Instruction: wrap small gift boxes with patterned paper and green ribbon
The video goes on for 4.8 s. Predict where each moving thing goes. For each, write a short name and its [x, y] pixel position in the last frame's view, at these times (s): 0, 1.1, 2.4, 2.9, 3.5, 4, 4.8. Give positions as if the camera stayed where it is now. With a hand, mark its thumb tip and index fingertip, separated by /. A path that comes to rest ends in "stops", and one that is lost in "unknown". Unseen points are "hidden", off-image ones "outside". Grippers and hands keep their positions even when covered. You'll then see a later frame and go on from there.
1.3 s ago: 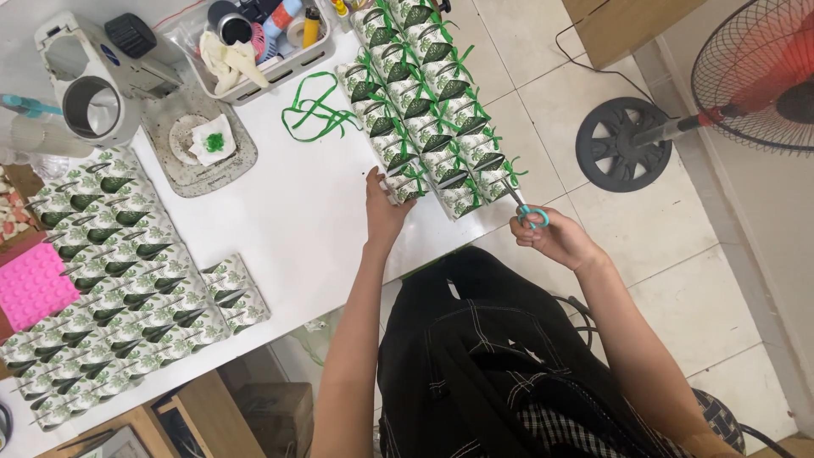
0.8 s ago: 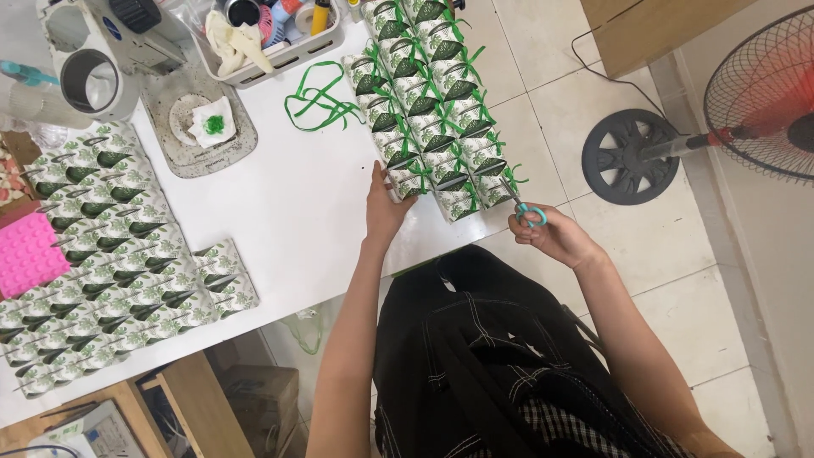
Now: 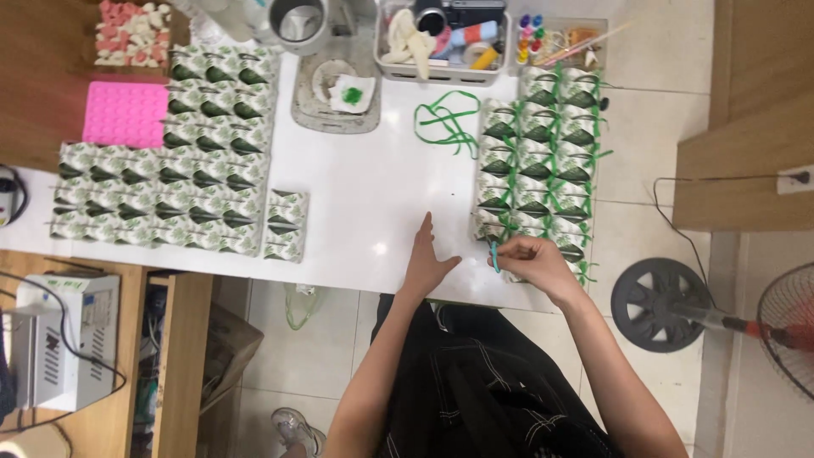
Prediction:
teal-handled scissors: [493, 253] [325, 146] [336, 142] stops
leaf-patterned gift box: [287, 210] [289, 210] [368, 208] [368, 208] [368, 208] [366, 211] [365, 214]
green ribbon piece: [441, 123] [441, 123] [456, 11] [425, 120] [419, 225] [406, 221] [390, 211]
left hand: [460, 260]/[427, 213] [312, 225]/[272, 189] [337, 213]/[322, 182] [401, 170]/[363, 107] [365, 243]/[345, 219] [385, 237]/[362, 204] [370, 228]/[364, 211]
right hand: [498, 261]/[496, 257] [332, 156]/[335, 148] outside [436, 99]/[432, 88] [409, 204]/[411, 204] [392, 207]/[404, 206] [379, 214]/[387, 213]

